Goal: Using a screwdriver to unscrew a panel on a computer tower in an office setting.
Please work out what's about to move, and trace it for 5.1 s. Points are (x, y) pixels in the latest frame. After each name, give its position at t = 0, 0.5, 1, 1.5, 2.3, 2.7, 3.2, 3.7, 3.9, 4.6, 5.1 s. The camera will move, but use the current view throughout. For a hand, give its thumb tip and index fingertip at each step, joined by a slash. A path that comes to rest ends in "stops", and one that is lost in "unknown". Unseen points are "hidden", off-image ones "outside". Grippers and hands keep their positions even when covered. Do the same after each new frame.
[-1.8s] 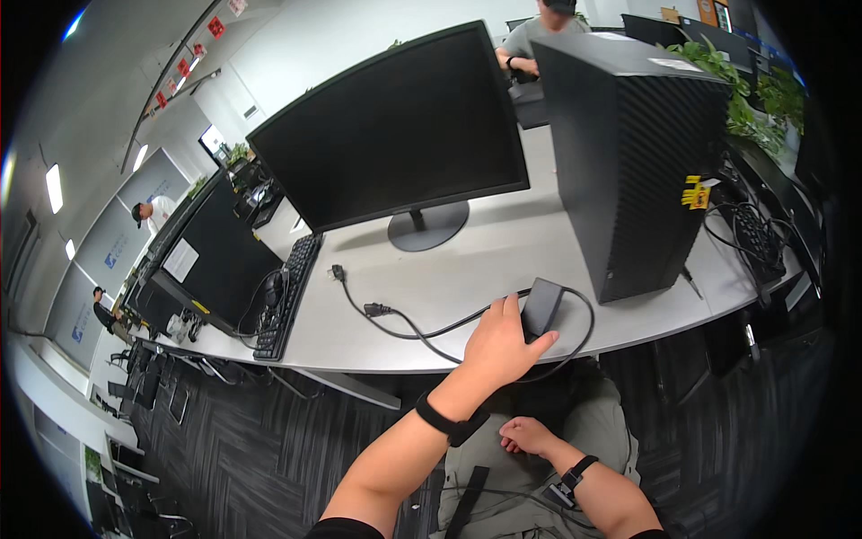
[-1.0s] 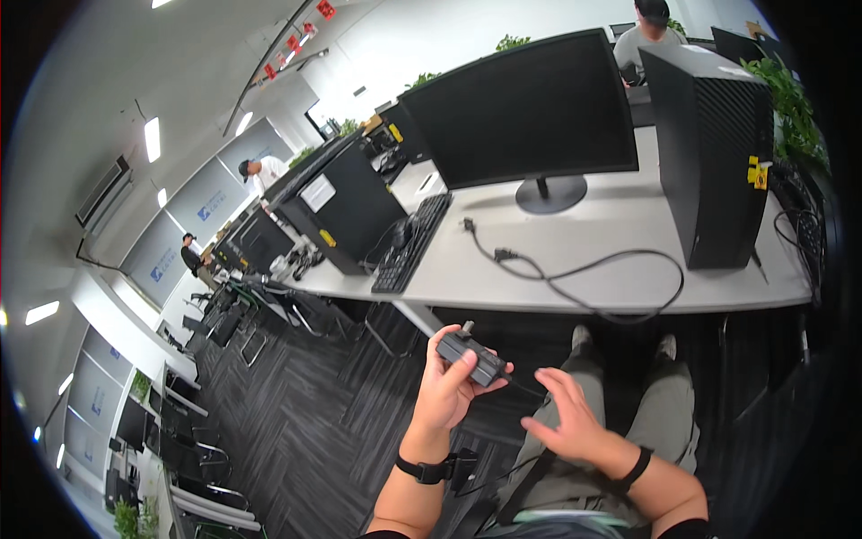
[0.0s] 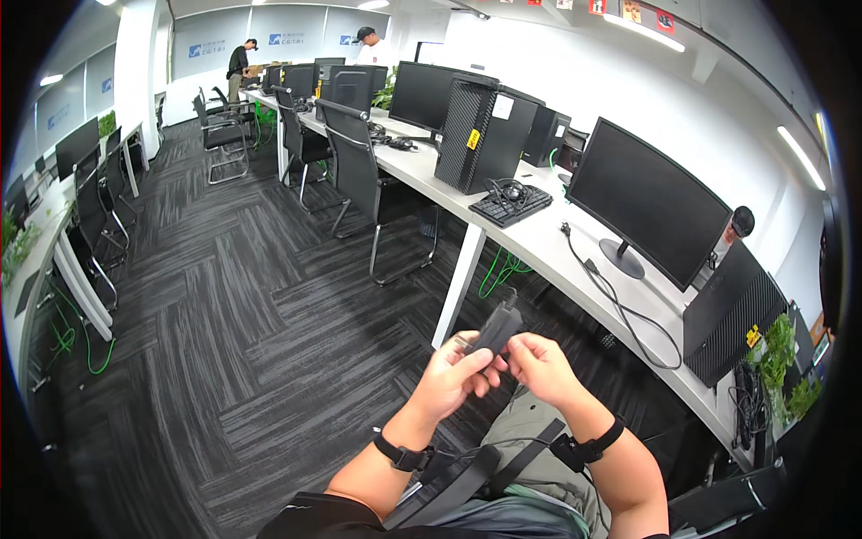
black power adapter with thin cable: (497, 331) (468, 375) (465, 357) (428, 329) (440, 363) (452, 346) (446, 329) (451, 326) (454, 417) (445, 349) (492, 355)
left hand: (486, 355)/(492, 343) (481, 365)/(476, 381) (463, 343)/(482, 390) (429, 321)/(454, 342) (450, 379)/(430, 364) (444, 363)/(427, 344) (430, 352)/(417, 328) (432, 349)/(420, 326) (430, 417)/(439, 389) (404, 353)/(436, 343) (458, 374)/(469, 353)
right hand: (511, 346)/(501, 355) (494, 384)/(505, 381) (499, 351)/(494, 359) (505, 381)/(504, 386) (480, 375)/(487, 380) (471, 379)/(471, 387) (460, 381)/(454, 390) (463, 381)/(457, 391) (469, 387)/(472, 395) (466, 362)/(460, 381) (467, 379)/(456, 374)

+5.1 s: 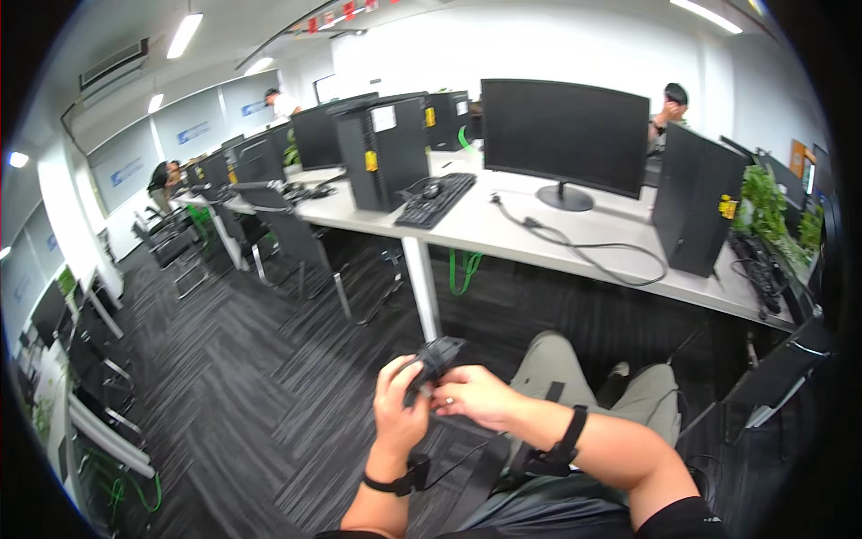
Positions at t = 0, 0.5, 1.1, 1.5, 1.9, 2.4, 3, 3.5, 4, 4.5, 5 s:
black power adapter with thin cable: (434, 362) (454, 374) (495, 348) (502, 300) (451, 184) (419, 199) (414, 207) (422, 201) stops
thick black power cord: (593, 248) (593, 248) (593, 248) (593, 248) (593, 248) (593, 248) (593, 248) (593, 248) (590, 243) (590, 194) (507, 276)
left hand: (424, 388)/(419, 366) (446, 389)/(429, 362) (506, 358)/(485, 339) (508, 314)/(493, 293) (453, 200)/(438, 180) (420, 204)/(407, 189) (414, 198)/(396, 192) (516, 235)/(531, 218) (520, 234)/(524, 229) (487, 221)/(488, 207) (392, 303)/(378, 303)
right hand: (433, 389)/(423, 388) (455, 367)/(444, 372) (497, 340)/(499, 338) (505, 296)/(505, 290) (518, 319)/(508, 324) (527, 335)/(518, 340) (520, 335)/(511, 341) (521, 334)/(510, 341) (530, 334)/(516, 341) (582, 305)/(546, 307) (584, 296)/(566, 299)

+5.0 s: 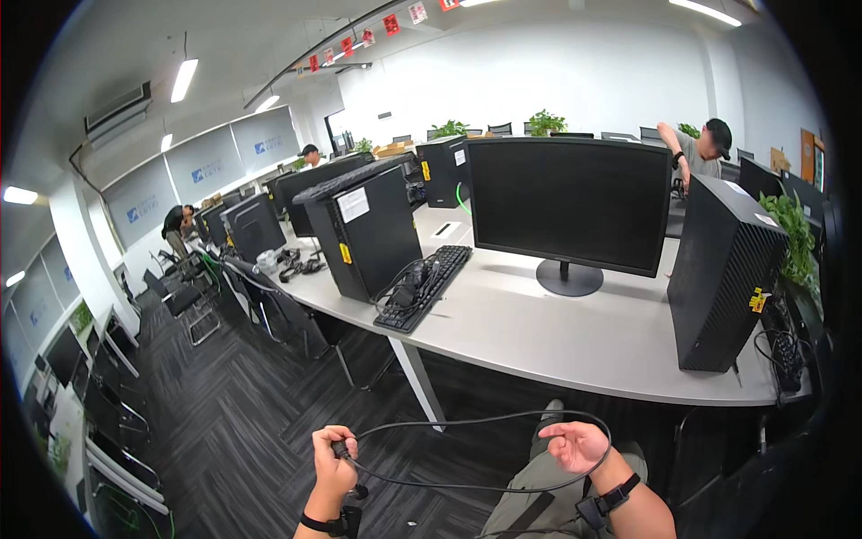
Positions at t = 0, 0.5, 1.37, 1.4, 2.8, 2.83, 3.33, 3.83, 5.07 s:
thick black power cord: (471, 422) (365, 418) (335, 440) (338, 434) (407, 382) (406, 382) (398, 439) (390, 406) (399, 410)
left hand: (353, 438)/(339, 438) (313, 470)/(305, 474) (401, 445)/(350, 410) (396, 436)/(353, 407) (378, 451)/(382, 452) (378, 453)/(383, 455) (378, 447)/(387, 450) (364, 449)/(364, 453) (363, 422)/(359, 445)
right hand: (568, 426)/(543, 434) (450, 357)/(450, 375) (260, 365)/(273, 393) (263, 361)/(276, 391) (446, 382)/(445, 381) (446, 382)/(445, 381) (411, 445)/(416, 442) (435, 445)/(446, 450) (447, 408)/(439, 419)

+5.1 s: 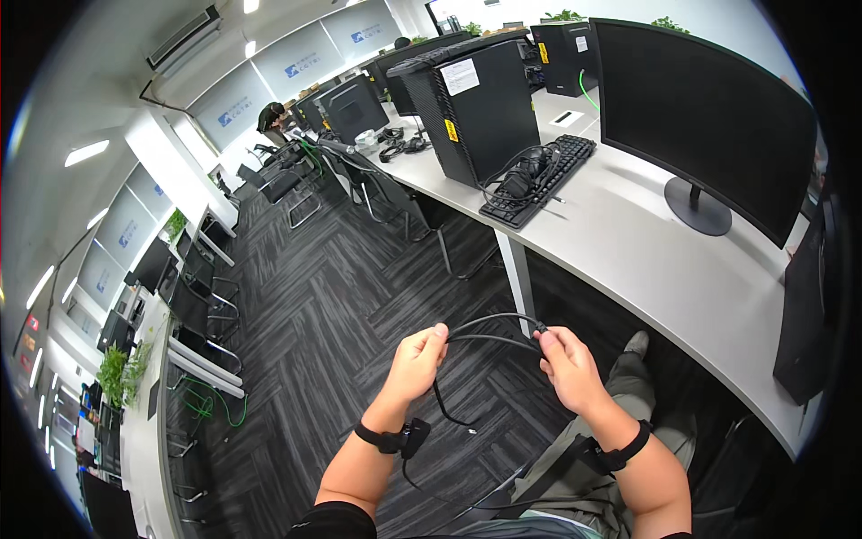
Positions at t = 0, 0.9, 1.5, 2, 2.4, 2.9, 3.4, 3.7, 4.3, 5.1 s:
thick black power cord: (492, 327) (512, 370) (534, 376) (545, 351) (540, 317) (431, 358) (501, 358) (534, 344) (555, 353) (521, 148)
left hand: (448, 333)/(438, 358) (500, 354)/(511, 347) (517, 330)/(523, 328) (548, 348)/(530, 334) (556, 367)/(553, 382) (457, 349)/(444, 361) (522, 344)/(512, 340) (562, 361)/(533, 325) (564, 385)/(548, 352) (520, 189)/(509, 187)
right hand: (546, 336)/(533, 344) (513, 378)/(523, 361) (519, 390)/(552, 345) (535, 341)/(553, 325) (589, 240)/(586, 233) (525, 374)/(560, 310) (528, 346)/(515, 334) (573, 312)/(553, 298) (559, 333)/(553, 310) (581, 370)/(575, 374)

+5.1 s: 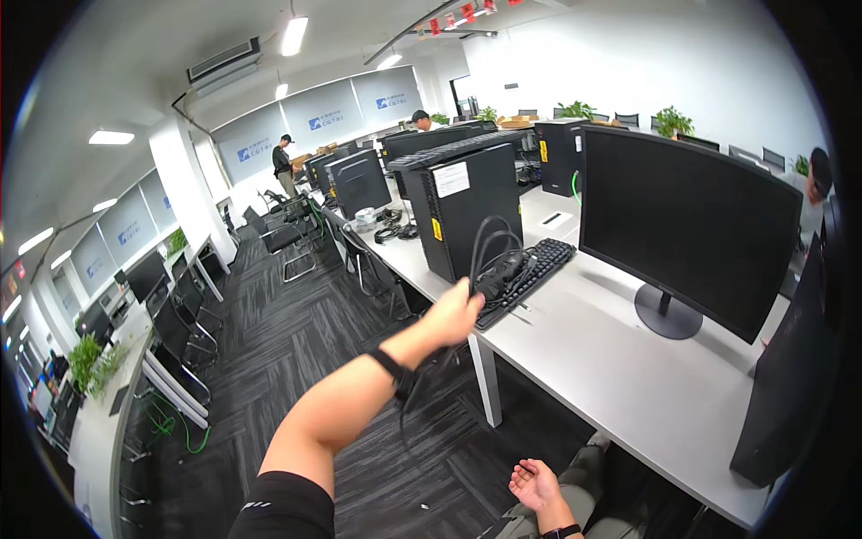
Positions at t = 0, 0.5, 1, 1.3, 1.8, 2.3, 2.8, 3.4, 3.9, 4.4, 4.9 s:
thick black power cord: (485, 263) (520, 231) (529, 247) (518, 254) (516, 261) (503, 261) (529, 272) (543, 278) (550, 285) (515, 235) (495, 242)
left hand: (484, 297)/(476, 293) (501, 250)/(500, 246) (533, 267)/(510, 258) (539, 294)/(526, 252) (541, 309)/(536, 286) (527, 289)/(528, 275) (535, 309)/(537, 297) (551, 378)/(545, 363) (562, 331)/(567, 323) (508, 256)/(507, 258) (470, 283)/(471, 281)
right hand: (531, 462)/(524, 465) (535, 469)/(532, 473) (514, 468)/(511, 472) (517, 467)/(515, 471) (521, 465)/(518, 469) (523, 464)/(519, 467) (523, 462)/(520, 465) (521, 463)/(518, 466) (526, 462)/(524, 465) (522, 460)/(517, 463) (519, 460)/(514, 464)

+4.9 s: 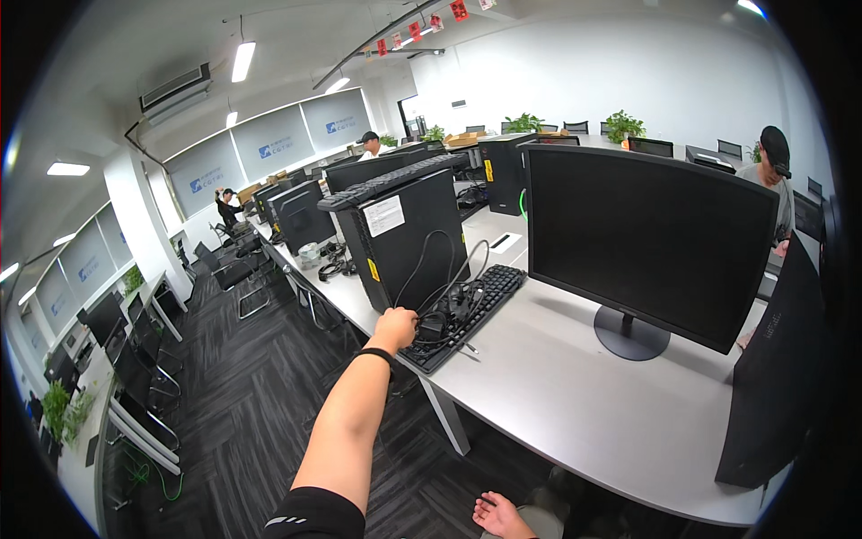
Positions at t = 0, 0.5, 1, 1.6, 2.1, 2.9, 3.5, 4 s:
thick black power cord: (438, 276) (459, 274) (515, 305) (515, 305) (490, 283) (443, 277) stops
left hand: (415, 322)/(416, 319) (440, 313)/(435, 303) (469, 503)/(453, 513) (555, 361)/(526, 330) (513, 317)/(508, 317) (414, 312)/(418, 300) (455, 337)/(446, 344) (496, 452)/(514, 439)
right hand: (489, 493)/(485, 497) (487, 493)/(482, 497) (481, 495)/(476, 496) (543, 523)/(538, 520) outside outside outside (556, 509)/(582, 472)

